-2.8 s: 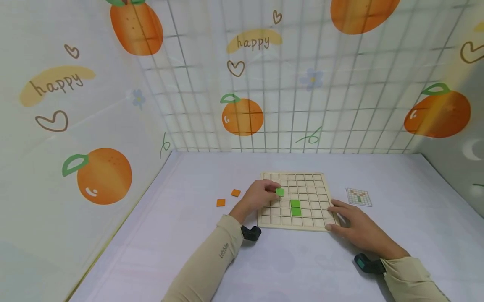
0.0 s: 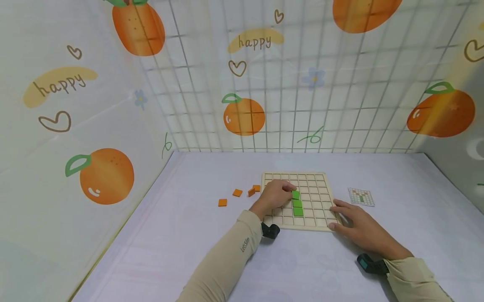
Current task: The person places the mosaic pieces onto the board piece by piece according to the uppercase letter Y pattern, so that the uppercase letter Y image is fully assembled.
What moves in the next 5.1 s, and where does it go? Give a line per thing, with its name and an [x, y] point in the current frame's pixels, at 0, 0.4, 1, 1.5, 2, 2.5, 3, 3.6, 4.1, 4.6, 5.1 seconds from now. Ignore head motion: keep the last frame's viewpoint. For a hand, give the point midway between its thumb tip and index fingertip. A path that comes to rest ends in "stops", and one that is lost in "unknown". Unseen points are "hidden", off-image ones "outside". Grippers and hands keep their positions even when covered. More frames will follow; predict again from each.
left hand: [291, 192] [291, 192] [292, 193] [292, 193] [292, 190] [275, 182] [255, 182] [249, 186] [247, 190] [248, 191] [252, 190]

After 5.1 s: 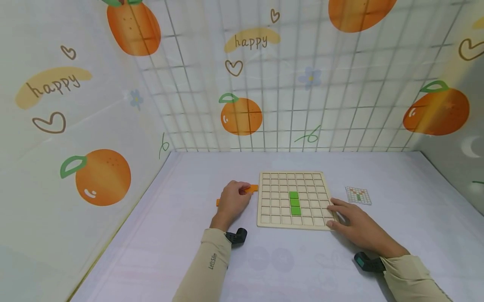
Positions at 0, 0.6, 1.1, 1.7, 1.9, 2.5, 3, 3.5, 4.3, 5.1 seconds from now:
orange square mosaic tile: [249, 190] [249, 188] [250, 185] [252, 185] [255, 186] [264, 188] [269, 188] [275, 184] [284, 186] [284, 186]
left hand: [249, 190] [249, 188] [249, 185] [252, 185] [254, 186] [263, 187] [269, 187] [275, 184] [281, 183] [281, 184]

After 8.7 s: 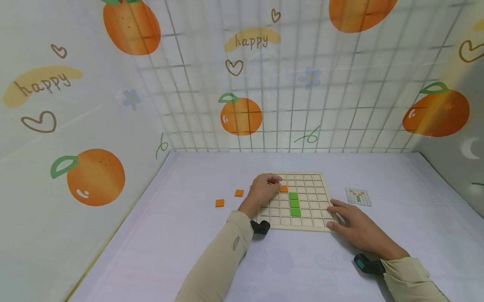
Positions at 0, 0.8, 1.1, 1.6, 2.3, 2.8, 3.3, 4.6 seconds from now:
orange square mosaic tile: [219, 203] [219, 203] [219, 203] [219, 203] [219, 203] [219, 203] [219, 202] [226, 196]
left hand: [279, 182] [254, 185] [241, 185] [223, 186] [216, 193] [218, 201] [219, 201] [224, 193]

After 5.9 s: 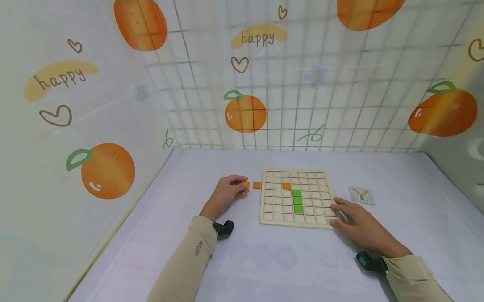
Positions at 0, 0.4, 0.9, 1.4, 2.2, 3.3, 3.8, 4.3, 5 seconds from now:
orange square mosaic tile: [246, 185] [254, 180] [264, 180] [268, 179] [272, 180] [274, 179] [276, 178] stops
left hand: [245, 182] [254, 180] [263, 180] [267, 179] [271, 180] [273, 177] stops

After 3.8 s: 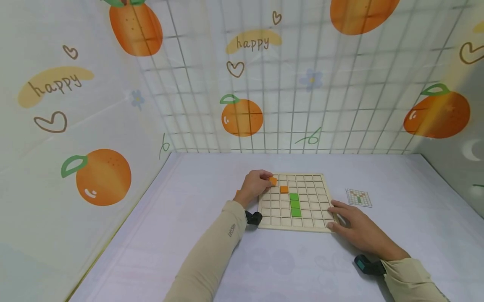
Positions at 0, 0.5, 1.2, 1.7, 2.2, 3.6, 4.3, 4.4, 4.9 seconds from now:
left hand: [271, 180] [272, 180] [273, 181] [272, 181] [272, 180] [271, 177] [253, 175] [249, 175] [238, 178]

